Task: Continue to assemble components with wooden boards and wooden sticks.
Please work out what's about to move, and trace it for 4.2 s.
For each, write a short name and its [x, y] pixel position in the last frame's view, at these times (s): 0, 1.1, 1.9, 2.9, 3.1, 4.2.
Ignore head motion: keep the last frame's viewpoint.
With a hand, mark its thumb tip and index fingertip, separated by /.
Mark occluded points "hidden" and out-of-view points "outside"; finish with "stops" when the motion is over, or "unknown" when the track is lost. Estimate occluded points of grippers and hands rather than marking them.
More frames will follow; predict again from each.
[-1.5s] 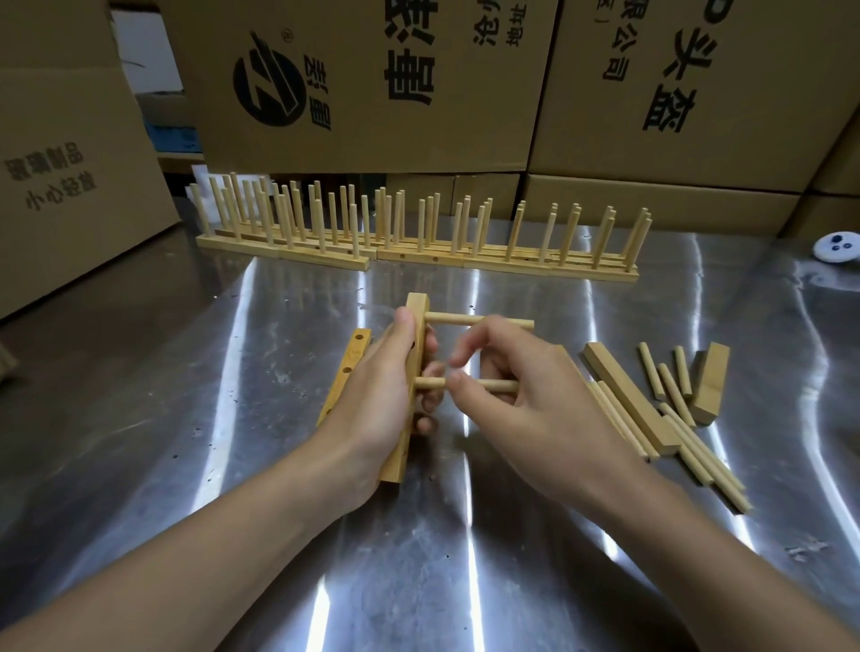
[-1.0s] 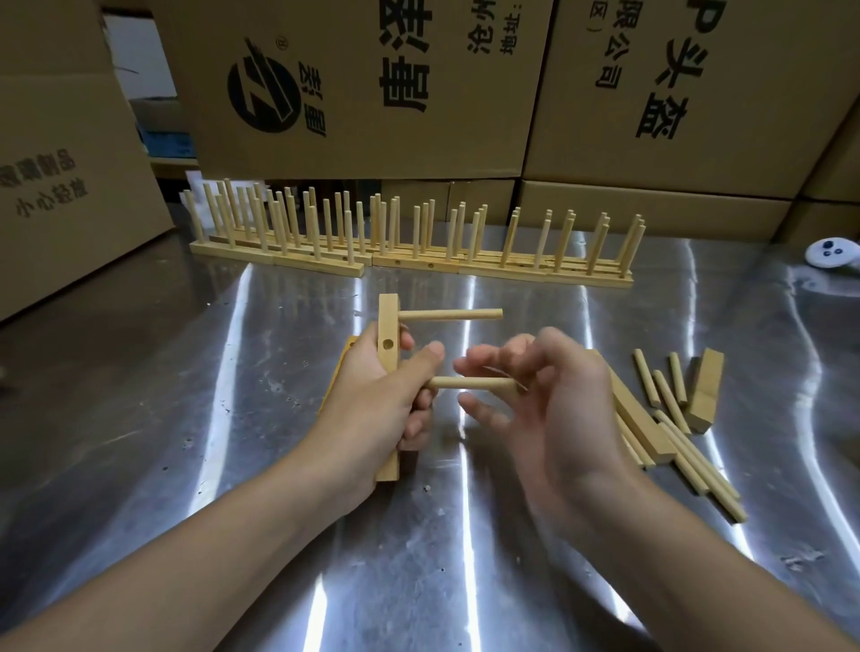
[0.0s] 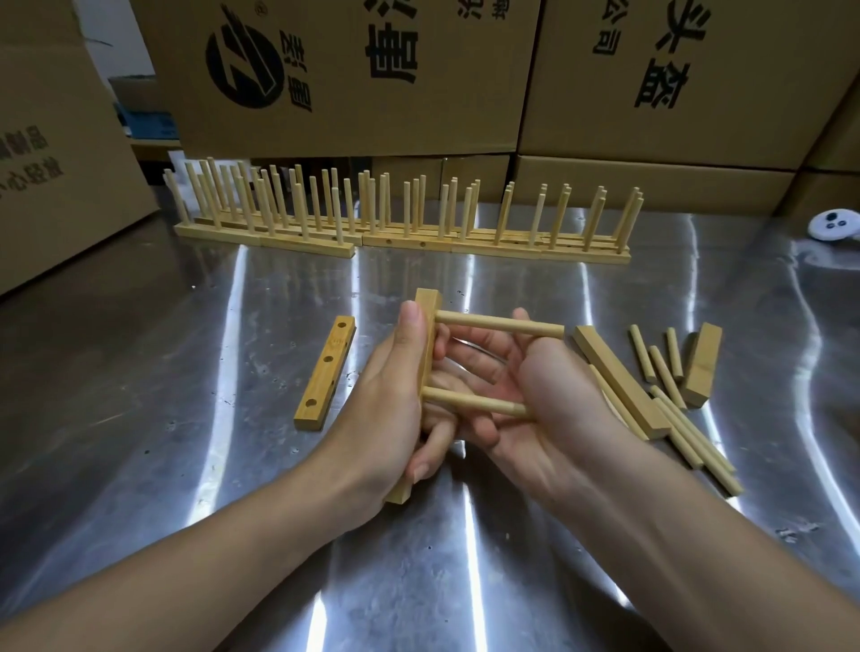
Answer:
wooden board with holes and pegs: [415, 395] [416, 386] [421, 389] [376, 378] [375, 376] [360, 364]
round wooden stick: [476, 402] [488, 414] [490, 403] [436, 343] [434, 340] [418, 325]
round wooden stick: hidden hidden hidden [506, 392] [497, 393] [435, 394]
left hand: [410, 303]/[470, 367] [425, 297]/[459, 390] [430, 291]/[466, 359] [370, 299]/[398, 335] [368, 301]/[395, 334] [348, 288]/[377, 326]
right hand: [515, 313]/[443, 335] [534, 327]/[461, 343] [510, 320]/[456, 334] [501, 350]/[540, 387] [468, 383]/[520, 399] [440, 403]/[423, 393]

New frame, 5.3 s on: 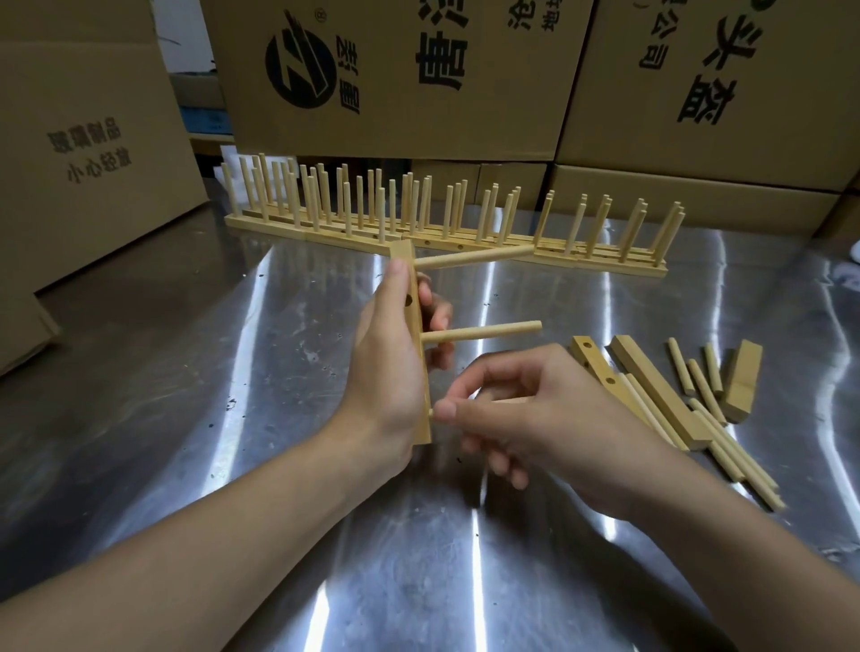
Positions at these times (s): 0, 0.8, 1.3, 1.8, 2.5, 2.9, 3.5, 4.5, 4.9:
wooden board with holes and pegs: [414, 343] [412, 334] [403, 322] [382, 325] [377, 329] [375, 331] [380, 332] [410, 342] [414, 337]
round wooden stick: [481, 331] [480, 327] [470, 310] [444, 299] [431, 294] [423, 286] [432, 293] [479, 339] [485, 336]
round wooden stick: hidden hidden [473, 390] [484, 379] [491, 365] [452, 384] [459, 360] [469, 415] [474, 412]
left hand: [397, 258]/[432, 303] [396, 245]/[430, 302] [380, 231]/[412, 288] [386, 241]/[397, 290] [373, 244]/[390, 292] [368, 251]/[388, 296] [378, 249]/[394, 298] [407, 247]/[431, 311] [407, 239]/[437, 309]
right hand: [434, 410]/[449, 421] [432, 414]/[438, 420] [439, 394]/[451, 412] [484, 374]/[460, 368] [480, 371]/[469, 361] [468, 366]/[481, 356] [485, 352]/[497, 348] [433, 426]/[462, 434] [437, 424]/[467, 431]

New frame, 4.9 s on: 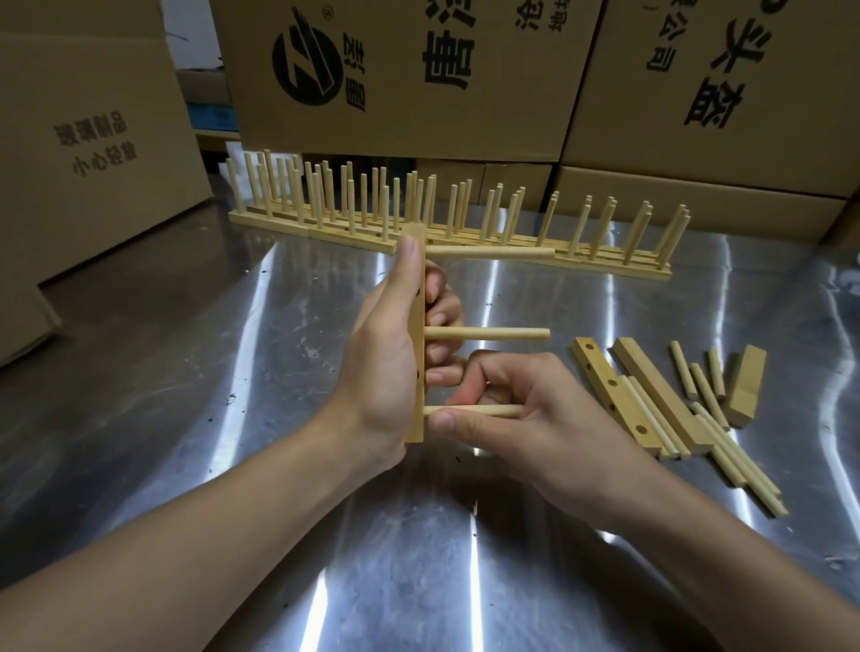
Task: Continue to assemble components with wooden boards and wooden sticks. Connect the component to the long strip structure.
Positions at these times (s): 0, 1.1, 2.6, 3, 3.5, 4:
wooden board with holes and pegs: [415, 333] [477, 356] [565, 400] [423, 277] [474, 215] [440, 242]
round wooden stick: [486, 333] [542, 363] [664, 413] [473, 220] [490, 177] [442, 215]
round wooden stick: [474, 410] [518, 442] [587, 519] [520, 297] [545, 191] [483, 227]
left hand: [410, 235]/[439, 305] [447, 260]/[468, 331] [543, 319]/[536, 389] [366, 236]/[425, 272] [450, 296]/[462, 300] [501, 328]/[507, 346]
right hand: [437, 421]/[467, 429] [550, 324]/[467, 351] [742, 221]/[562, 272] [573, 265]/[475, 342] [527, 261]/[534, 250] [479, 272]/[490, 259]

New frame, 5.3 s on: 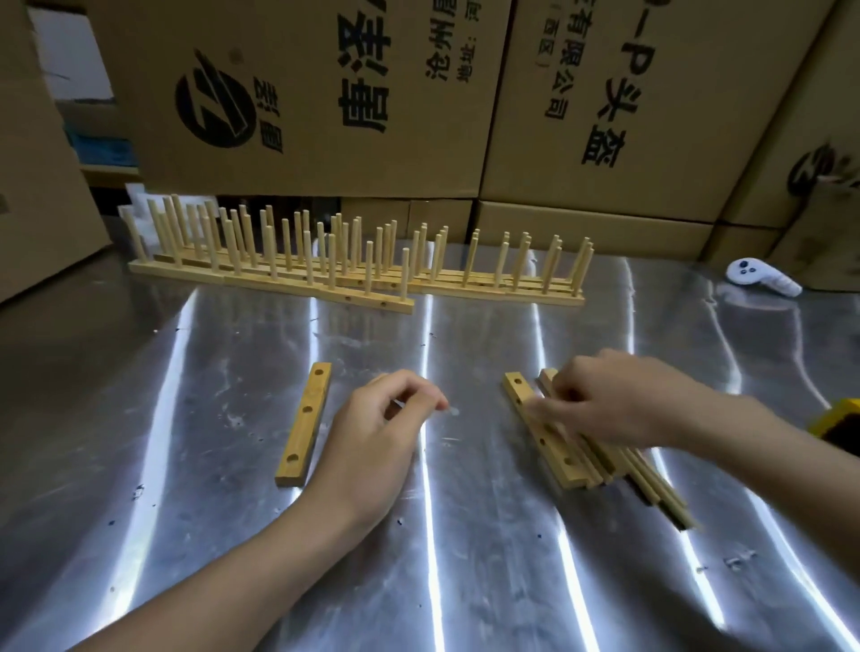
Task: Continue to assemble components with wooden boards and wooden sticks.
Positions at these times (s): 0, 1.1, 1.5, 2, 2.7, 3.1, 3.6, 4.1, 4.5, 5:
wooden board with holes: [544, 430] [440, 402] [410, 386] [379, 394] [398, 383] [401, 383] [412, 382] [421, 401] [427, 406] [399, 392]
round wooden stick: hidden [501, 450] [482, 345] [479, 353] [473, 357] [471, 361] [499, 382] [504, 398] [509, 399] [460, 342]
left hand: [432, 389]/[451, 407] [429, 393]/[434, 355] [407, 377]/[434, 370] [386, 357]/[425, 362] [411, 367]/[435, 352] [417, 376]/[437, 326] [421, 379]/[444, 326] [429, 393]/[464, 354] [437, 399]/[469, 360] [400, 381]/[414, 398]
right hand: [522, 395]/[582, 415] [496, 456]/[533, 457] [482, 345]/[498, 384] [465, 357]/[468, 353] [456, 349]/[452, 357] [472, 359]/[467, 376] [556, 280]/[444, 324] [585, 290]/[468, 320] [581, 288]/[474, 329] [562, 354]/[583, 377]

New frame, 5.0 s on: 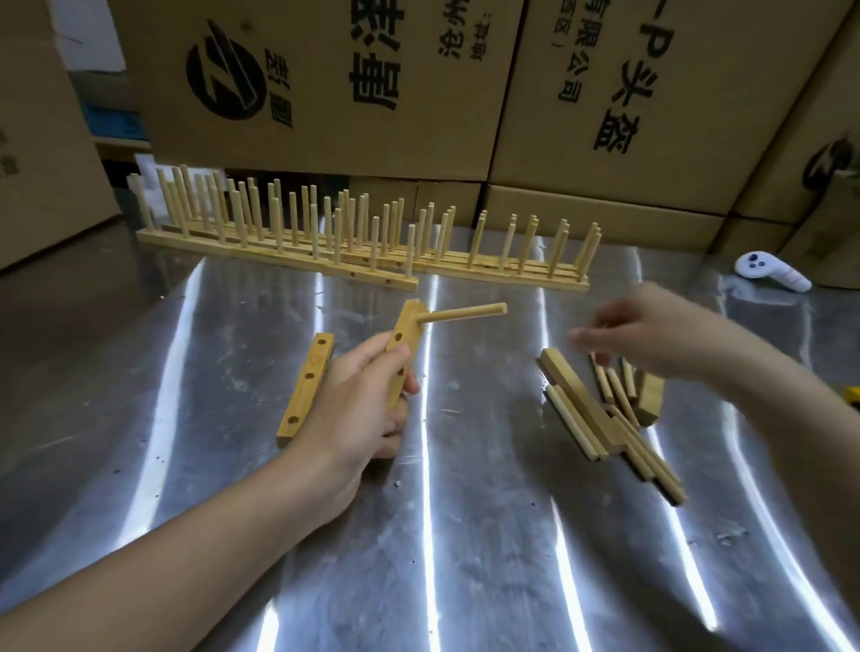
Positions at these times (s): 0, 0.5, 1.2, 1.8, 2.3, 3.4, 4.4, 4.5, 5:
wooden board with holes: [400, 360] [398, 361] [378, 367] [383, 368] [390, 365] [425, 361] [387, 369] [384, 362] [381, 344]
round wooden stick: [462, 313] [460, 312] [408, 276] [448, 298] [459, 307] [510, 329] [424, 277] [405, 262] [404, 245]
round wooden stick: [570, 423] [549, 426] [449, 326] [436, 375] [443, 377] [486, 403] [474, 298] [447, 309] [430, 337]
left hand: [402, 350]/[416, 367] [402, 350]/[421, 358] [379, 331]/[402, 334] [377, 324]/[405, 339] [402, 340]/[419, 316] [448, 363]/[446, 301] [386, 343]/[419, 324] [382, 336]/[418, 312] [371, 318]/[423, 285]
right hand: [564, 330]/[585, 354] [520, 401]/[570, 411] [449, 314]/[445, 323] [423, 366]/[421, 389] [450, 361]/[443, 376] [522, 329]/[464, 326] [459, 309]/[445, 360] [445, 321]/[436, 375] [441, 335]/[431, 376]

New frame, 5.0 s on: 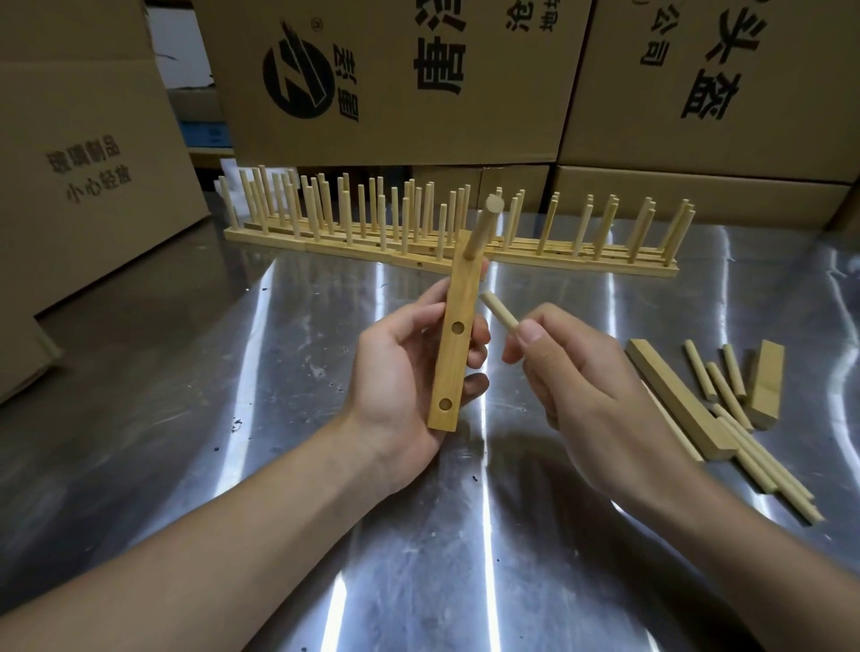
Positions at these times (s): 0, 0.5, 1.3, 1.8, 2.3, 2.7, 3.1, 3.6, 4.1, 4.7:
wooden board with holes: [457, 332] [455, 334] [463, 336] [481, 340] [505, 354] [508, 357] [513, 348] [478, 348] stops
round wooden stick: [482, 227] [499, 238] [559, 288] [574, 299] [600, 332] [601, 334] [605, 326] [501, 259] [488, 256] [488, 258]
round wooden stick: [513, 324] [516, 356] [526, 360] [545, 374] [565, 404] [566, 411] [565, 400] [531, 312] [521, 306] [520, 308]
round wooden stick: [675, 425] [675, 425] [675, 425] [675, 425] [675, 425] [675, 425] [675, 425] [675, 425] [683, 429] [639, 453]
left hand: [448, 305]/[501, 270] [445, 310]/[494, 276] [464, 306]/[497, 271] [485, 318]/[523, 294] [504, 340]/[546, 312] [503, 350]/[547, 340] [508, 341]/[547, 313] [470, 330]/[468, 297] [464, 330]/[466, 302] [462, 328]/[465, 306]
right hand: [525, 322]/[512, 366] [499, 348]/[509, 373] [502, 352]/[503, 377] [599, 310]/[526, 305] [661, 297]/[550, 311] [671, 289]/[549, 318] [671, 287]/[555, 316] [634, 337]/[659, 373] [592, 381]/[638, 393] [577, 413]/[629, 416]

